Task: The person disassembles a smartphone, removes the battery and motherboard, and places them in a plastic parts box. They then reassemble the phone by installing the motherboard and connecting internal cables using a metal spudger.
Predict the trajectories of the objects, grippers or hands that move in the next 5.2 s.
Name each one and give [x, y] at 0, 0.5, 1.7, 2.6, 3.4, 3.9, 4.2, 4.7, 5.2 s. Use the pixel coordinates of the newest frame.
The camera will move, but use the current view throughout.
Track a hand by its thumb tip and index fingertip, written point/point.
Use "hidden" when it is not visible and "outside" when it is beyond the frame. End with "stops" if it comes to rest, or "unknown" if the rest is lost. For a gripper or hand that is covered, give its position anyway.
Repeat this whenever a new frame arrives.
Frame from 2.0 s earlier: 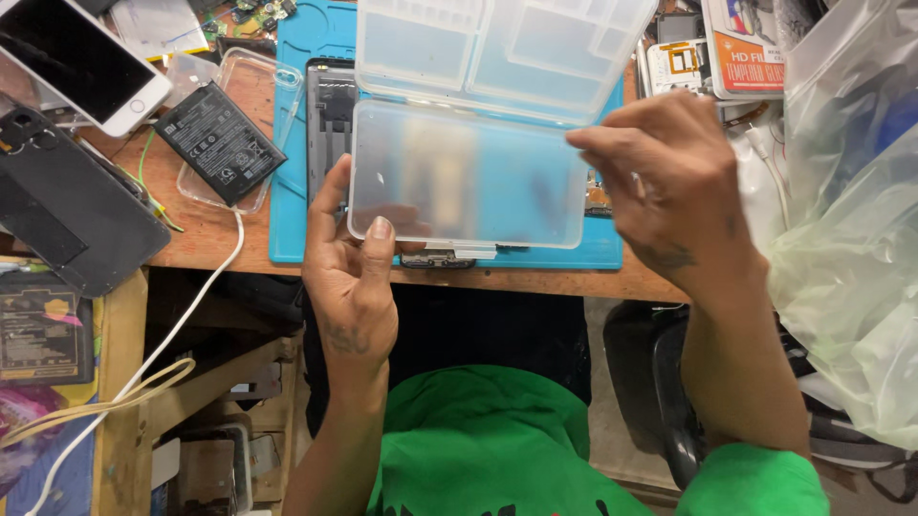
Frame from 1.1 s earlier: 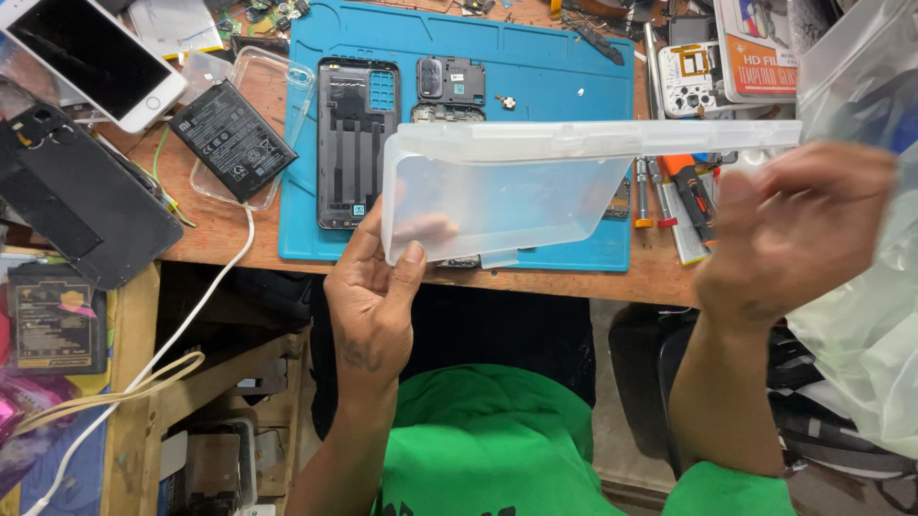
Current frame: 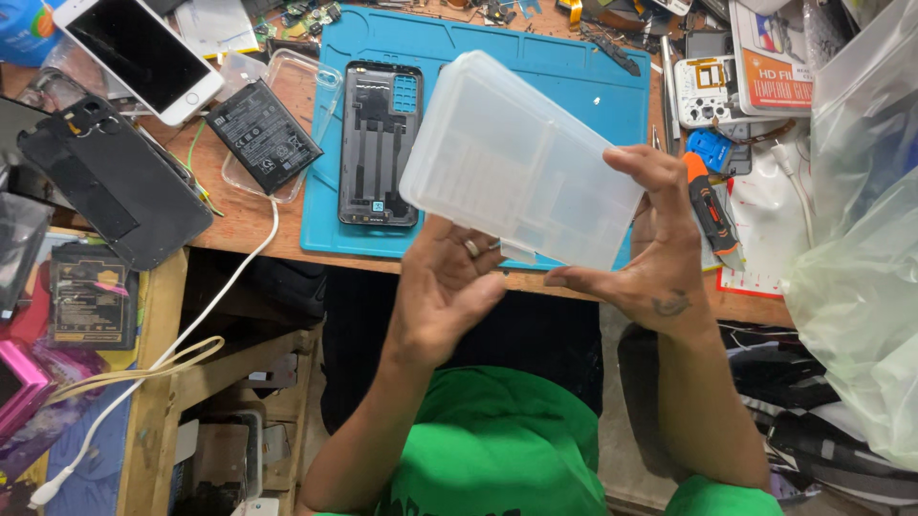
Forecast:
translucent plastic parts box: [522, 163] [467, 197] outside outside hidden hidden hidden hidden hidden
left hand: [492, 264]/[489, 197] [474, 263]/[465, 241] [257, 407]/[255, 381] [285, 378]/[274, 350] [471, 225]/[473, 213] [427, 230]/[426, 217] [427, 246]/[416, 228] [452, 263]/[425, 229] [452, 258]/[426, 224]
right hand: [545, 283]/[611, 155] [494, 306]/[530, 218] [19, 493]/outside [117, 420]/[41, 346] [659, 209]/[676, 191] [661, 116]/[669, 114] [658, 127]/[666, 125] [613, 139]/[616, 127] [599, 153]/[588, 142]

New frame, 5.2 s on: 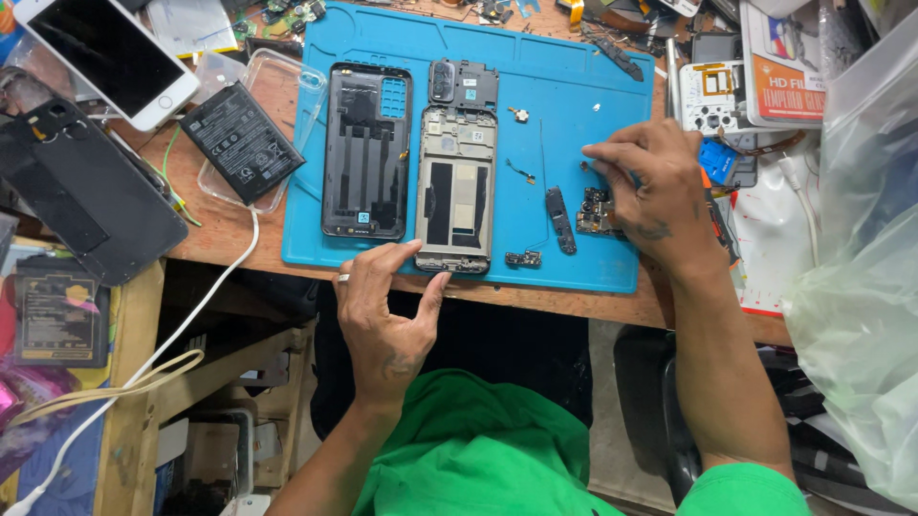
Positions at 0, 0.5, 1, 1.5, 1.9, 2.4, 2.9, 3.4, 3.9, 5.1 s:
tiny round phone component: [584, 166] [584, 166] [584, 166] [584, 166] [584, 166] [593, 162] [596, 163] [510, 249] [492, 260] [494, 250]
left hand: [446, 277]/[418, 243] [446, 278]/[428, 246] [447, 277]/[430, 246] [448, 273]/[429, 242] [451, 273]/[433, 242] [452, 273]/[431, 239] [451, 273]/[430, 241] [448, 274]/[429, 243] [449, 272]/[430, 241] [453, 269]/[444, 259]
right hand: [600, 164]/[589, 152] [640, 133]/[645, 124] [593, 164]/[599, 151] [567, 240]/[569, 225] [612, 177]/[613, 169] [594, 169]/[599, 161] [598, 172]/[606, 168] [517, 255]/[508, 241] [495, 268]/[492, 247] [495, 252]/[497, 239]

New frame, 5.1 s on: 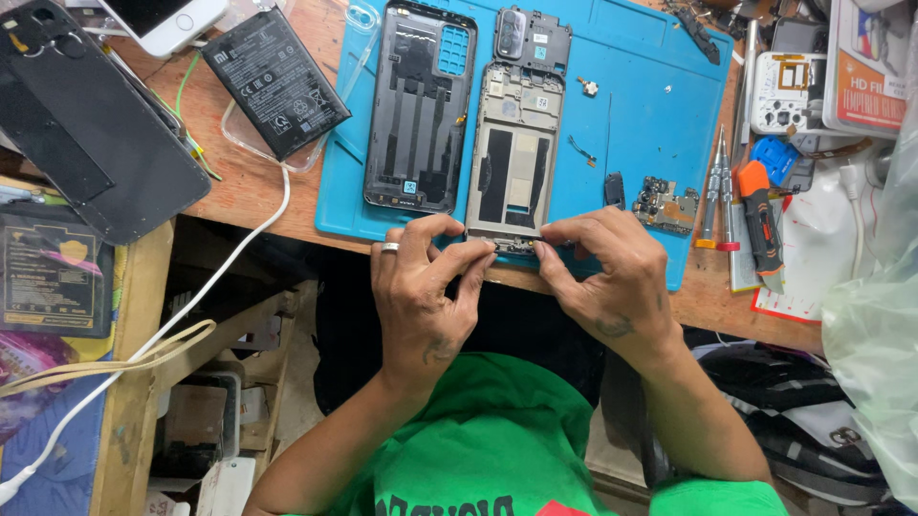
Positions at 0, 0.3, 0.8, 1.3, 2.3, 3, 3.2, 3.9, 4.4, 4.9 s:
small charging board with thin antenna wire: [578, 250] [578, 250] [578, 250] [578, 250] [578, 250] [578, 250] [574, 245] [580, 248] [528, 249] [526, 248]
left hand: [495, 259]/[487, 248] [495, 259]/[488, 249] [495, 259]/[488, 250] [493, 260]/[486, 251] [492, 265]/[485, 253] [484, 263]/[469, 240] [484, 264]/[473, 248] [482, 262]/[470, 246] [482, 264]/[473, 249] [505, 261]/[503, 243]
right hand: [542, 246]/[548, 232] [544, 245]/[549, 229] [544, 264]/[543, 247] [557, 269]/[542, 247] [612, 262]/[622, 246] [588, 253]/[602, 228] [587, 253]/[600, 232] [584, 262]/[609, 245] [534, 260]/[551, 242] [539, 258]/[550, 239]

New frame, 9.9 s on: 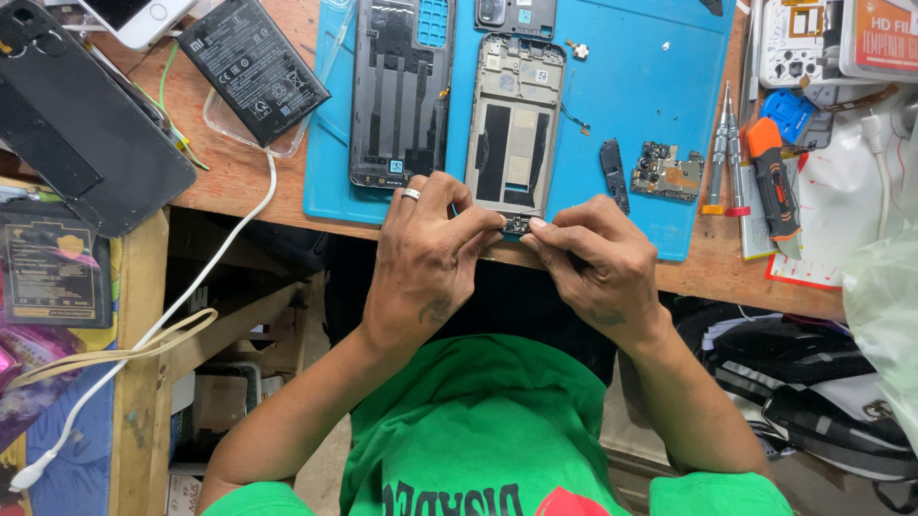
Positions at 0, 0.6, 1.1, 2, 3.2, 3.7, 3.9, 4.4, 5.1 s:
left hand: [494, 233]/[497, 223] [497, 233]/[498, 219] [490, 241]/[502, 226] [489, 241]/[500, 229] [489, 242]/[502, 227] [489, 240]/[505, 224] [481, 242]/[510, 222] [478, 243]/[511, 221] [480, 241]/[524, 213]
right hand: [529, 238]/[535, 227] [532, 241]/[529, 224] [532, 242]/[529, 226] [542, 224]/[542, 203] [528, 218]/[538, 207] [527, 219]/[534, 207] [527, 220]/[534, 208] [529, 214]/[533, 199] [564, 197]/[565, 179]

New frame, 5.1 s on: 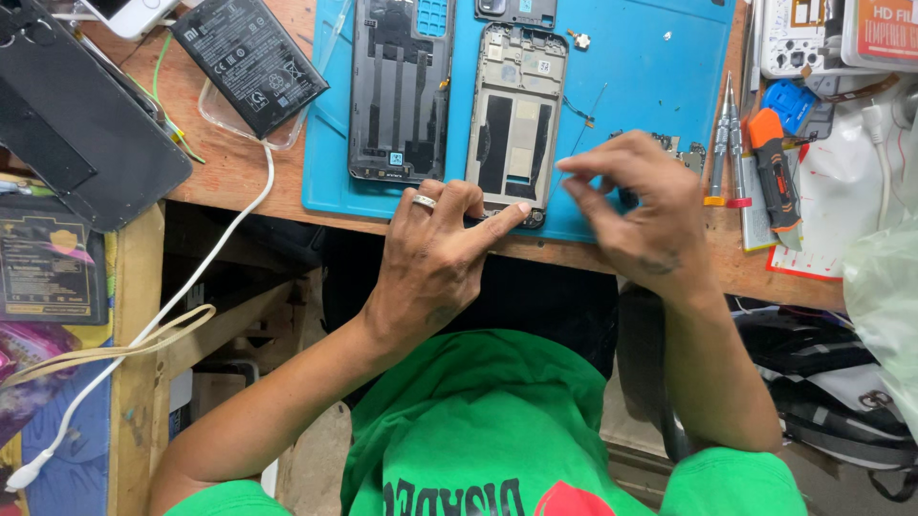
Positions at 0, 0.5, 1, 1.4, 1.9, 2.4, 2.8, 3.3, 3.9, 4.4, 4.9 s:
black oblong speaker module: [617, 146] [617, 146] [617, 146] [625, 166] [610, 180] [599, 178] [626, 190] [625, 205] [625, 200] [622, 197] [602, 176]
left hand: [482, 231]/[526, 202] [481, 236]/[528, 200] [481, 233]/[524, 203] [494, 230]/[513, 175] [475, 230]/[480, 183] [479, 225]/[484, 185] [484, 226]/[487, 185] [485, 228]/[486, 185] [526, 240]/[526, 211] [535, 240]/[536, 207] [532, 228]/[534, 193]
right hand: [567, 186]/[568, 167] [547, 203]/[561, 185] [624, 187]/[646, 184] [620, 196]/[650, 199] [629, 204]/[651, 200] [623, 205]/[641, 186] [631, 220]/[656, 195] [627, 231]/[652, 209] [622, 227]/[650, 213] [619, 225]/[650, 207] [575, 209]/[584, 205]

